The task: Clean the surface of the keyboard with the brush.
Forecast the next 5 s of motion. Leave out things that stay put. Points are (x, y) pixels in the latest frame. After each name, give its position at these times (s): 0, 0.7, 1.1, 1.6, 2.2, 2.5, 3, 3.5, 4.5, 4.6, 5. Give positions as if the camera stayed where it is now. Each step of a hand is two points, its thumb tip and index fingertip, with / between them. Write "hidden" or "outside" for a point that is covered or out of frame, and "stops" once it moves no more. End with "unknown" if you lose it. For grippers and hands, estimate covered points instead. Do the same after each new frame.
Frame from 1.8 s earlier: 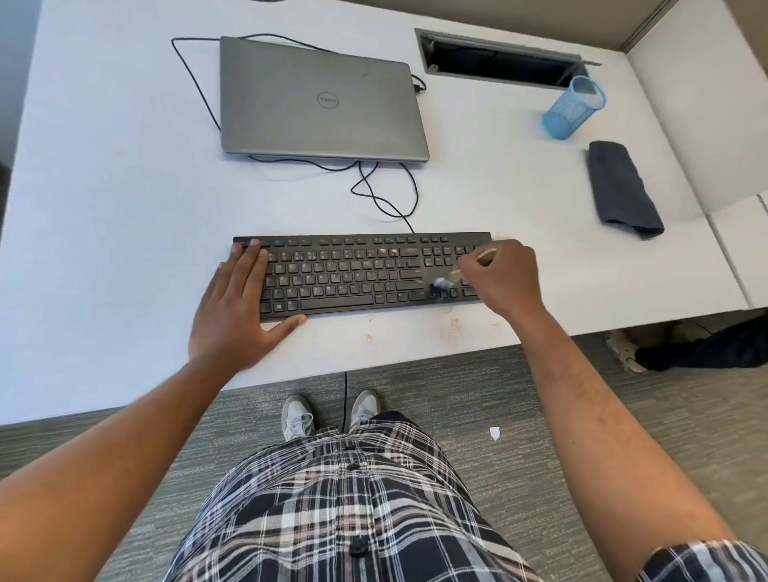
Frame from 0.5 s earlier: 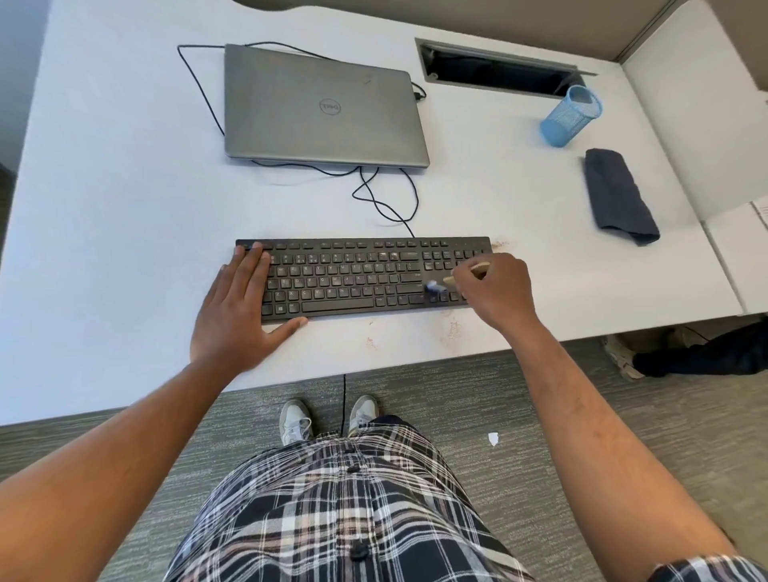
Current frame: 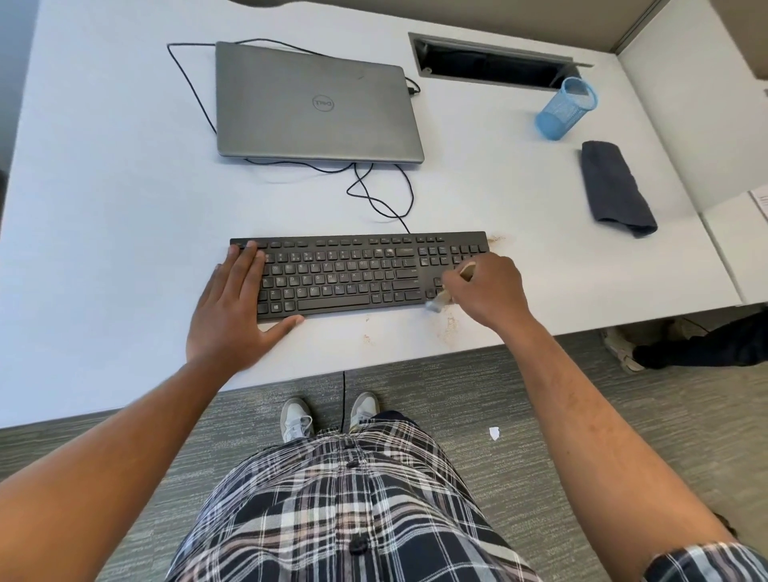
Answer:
small wooden-handled paintbrush: (452, 288) (456, 283) (459, 293) (469, 287) (475, 281) (481, 281) (459, 293) (451, 262) (306, 228) (330, 227) (439, 230)
left hand: (298, 312)/(252, 250) (297, 312)/(251, 251) (297, 312)/(250, 250) (297, 311)/(251, 250) (297, 312)/(252, 251) (298, 312)/(252, 252) (298, 312)/(252, 251) (298, 311)/(252, 250) (298, 312)/(228, 249) (297, 311)/(232, 248) (297, 310)/(246, 250)
right hand: (452, 275)/(456, 297) (454, 274)/(446, 282) (458, 281)/(449, 291) (477, 276)/(467, 298) (481, 271)/(477, 300) (485, 269)/(476, 290) (465, 282)/(452, 288) (451, 254)/(447, 257) (309, 228)/(306, 230) (333, 229)/(330, 229) (443, 233)/(438, 234)

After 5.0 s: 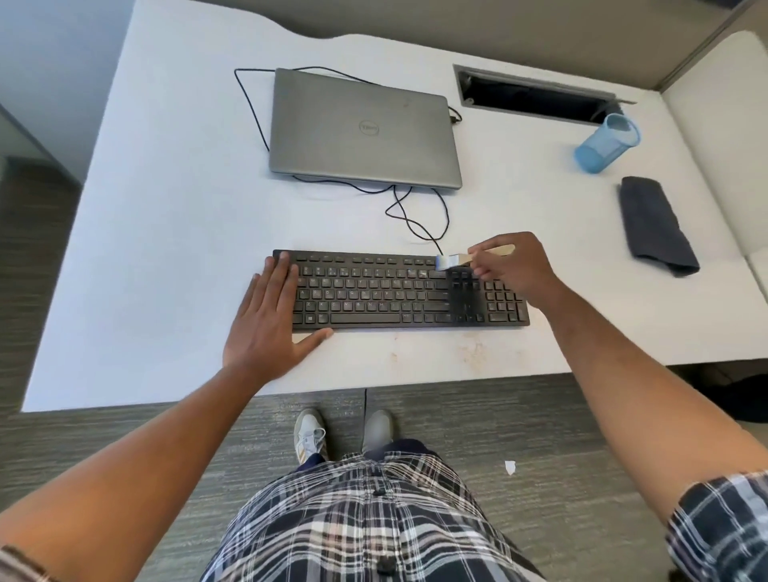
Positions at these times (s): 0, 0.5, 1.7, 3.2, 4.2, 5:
small wooden-handled paintbrush: (474, 256) (555, 244) (330, 261) (547, 259) (331, 271) (479, 278)
left hand: (330, 324)/(287, 262) (329, 324)/(287, 262) (310, 328)/(263, 280) (325, 338)/(282, 286) (302, 327)/(263, 279) (309, 329)/(264, 284)
right hand: (478, 259)/(473, 259) (553, 248)/(551, 250) (332, 263)/(332, 263) (546, 266)/(541, 268) (337, 272)/(334, 273) (485, 281)/(481, 282)

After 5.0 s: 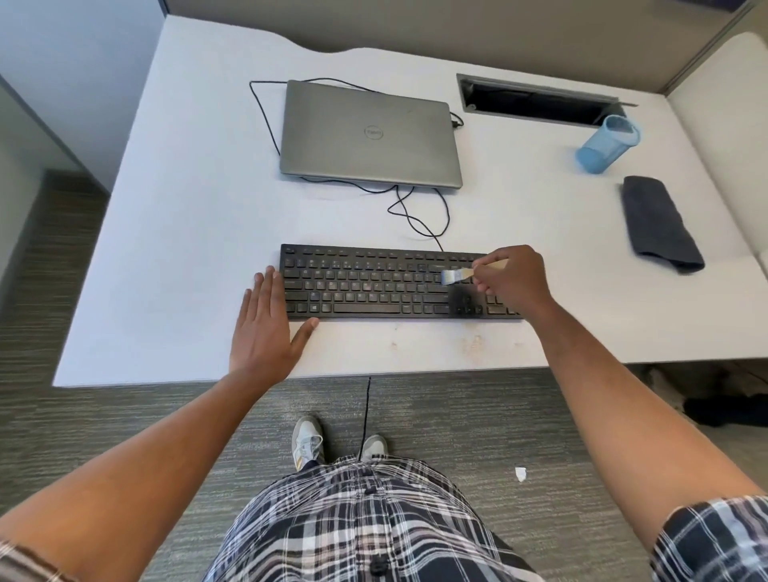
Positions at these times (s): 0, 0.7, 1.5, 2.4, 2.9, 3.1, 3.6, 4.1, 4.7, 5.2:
small wooden-handled paintbrush: (475, 270) (510, 256) (309, 263) (478, 275) (534, 259) (460, 256) (494, 267) (549, 264) (322, 270) (386, 279)
right hand: (481, 272)/(477, 273) (516, 259)/(511, 252) (314, 265)/(308, 264) (488, 279)/(478, 278) (531, 262)/(537, 263) (458, 257)/(458, 257) (496, 269)/(498, 272) (553, 267)/(541, 273) (329, 270)/(324, 271) (392, 280)/(387, 279)

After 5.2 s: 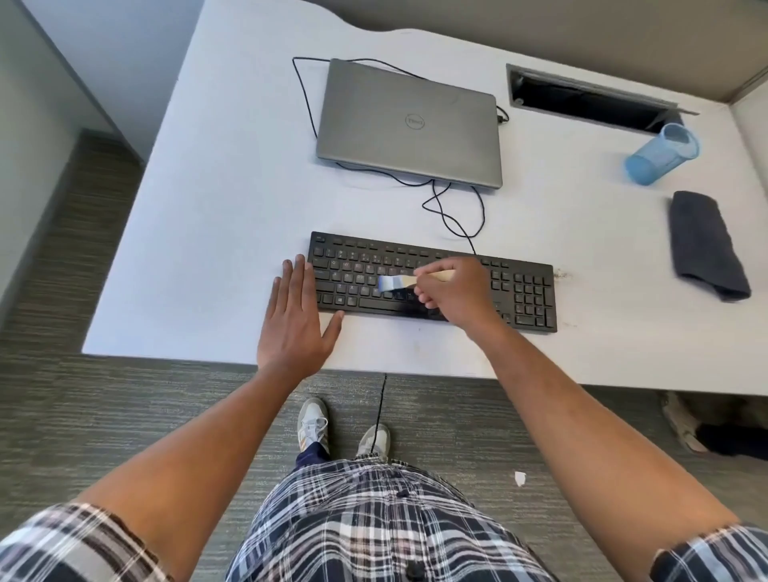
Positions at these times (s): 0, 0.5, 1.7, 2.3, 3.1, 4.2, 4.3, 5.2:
small wooden-handled paintbrush: (416, 280) (560, 303) (574, 333) (562, 319) (555, 316) (347, 292) (363, 294) (570, 323)
left hand: (337, 310)/(302, 265) (336, 311)/(301, 266) (334, 311)/(300, 267) (333, 311)/(299, 267) (333, 309)/(299, 266) (310, 305)/(284, 262) (310, 306)/(287, 263) (332, 308)/(296, 261)
right hand: (422, 281)/(418, 279) (564, 303)/(561, 305) (579, 330)/(577, 337) (564, 319)/(561, 329) (560, 313)/(557, 319) (354, 293)/(348, 295) (370, 295)/(364, 296) (574, 325)/(568, 327)

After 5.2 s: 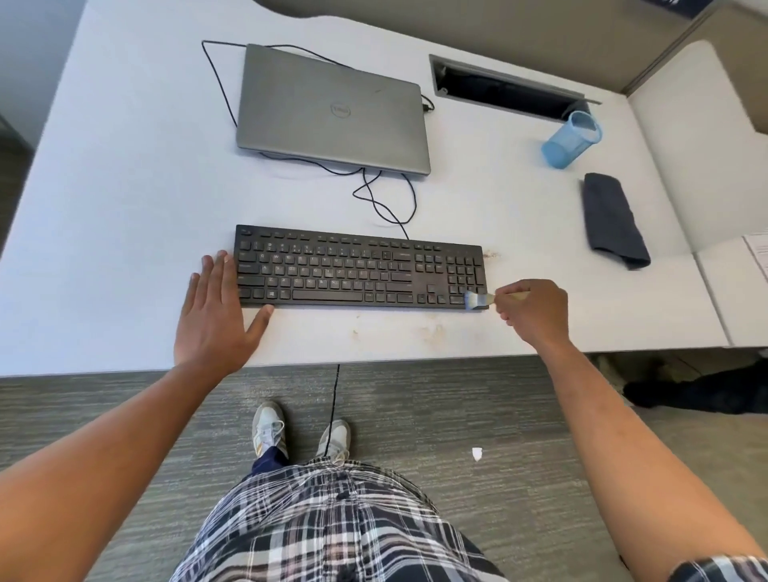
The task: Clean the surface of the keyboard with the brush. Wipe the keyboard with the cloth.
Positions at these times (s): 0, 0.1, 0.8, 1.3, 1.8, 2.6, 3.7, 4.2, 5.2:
small wooden-handled paintbrush: (497, 298) (520, 297) (283, 258) (387, 276) (509, 284) (285, 261) (283, 220) (343, 240) (511, 204)
left hand: (264, 303)/(221, 257) (265, 303)/(220, 257) (266, 304)/(221, 257) (266, 303)/(222, 257) (267, 304)/(221, 258) (266, 304)/(221, 258) (266, 302)/(224, 256) (265, 303)/(223, 255) (456, 221)/(438, 190)
right hand: (500, 299)/(495, 301) (514, 295)/(513, 299) (291, 260)/(283, 258) (393, 278)/(388, 274) (511, 286)/(508, 289) (292, 261)/(284, 263) (283, 218)/(278, 219) (345, 237)/(339, 238) (526, 210)/(514, 196)

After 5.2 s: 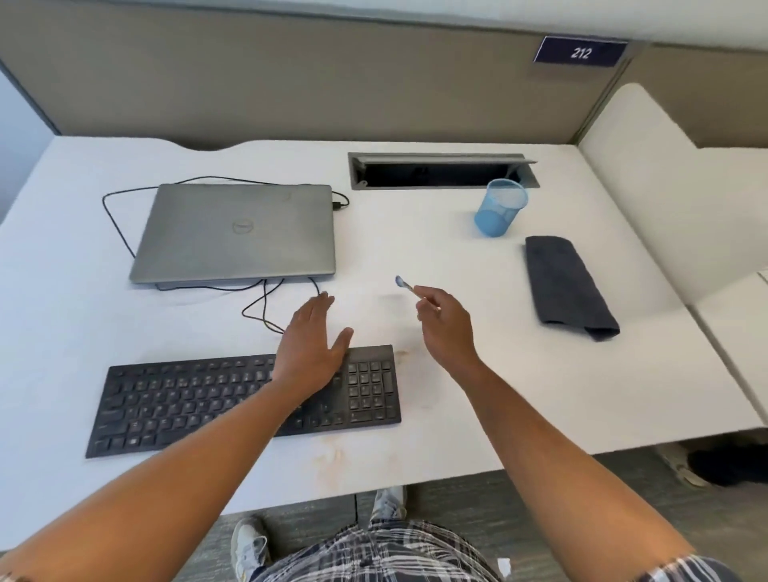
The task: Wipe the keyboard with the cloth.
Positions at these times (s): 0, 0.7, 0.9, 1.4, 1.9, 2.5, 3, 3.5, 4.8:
small wooden-handled paintbrush: (419, 294) (446, 262) stops
dark grey cloth: (566, 286) (566, 286) (566, 286) (566, 286) (571, 278) (538, 267) (406, 262) (306, 287) (255, 293)
left hand: (345, 327)/(327, 295) (434, 285)/(419, 258) (446, 280)/(431, 254) (495, 274)/(482, 251) (512, 278)/(500, 262) (536, 236)/(518, 232) (403, 217)/(400, 231) (253, 280)/(269, 267) (160, 314)/(180, 284)
right hand: (424, 303)/(411, 288) (446, 285)/(446, 262) (451, 283)/(452, 266) (528, 284)/(557, 270) (568, 282)/(567, 286) (587, 242)/(571, 241) (466, 268)/(449, 261) (358, 274)/(353, 270) (310, 298)/(295, 278)

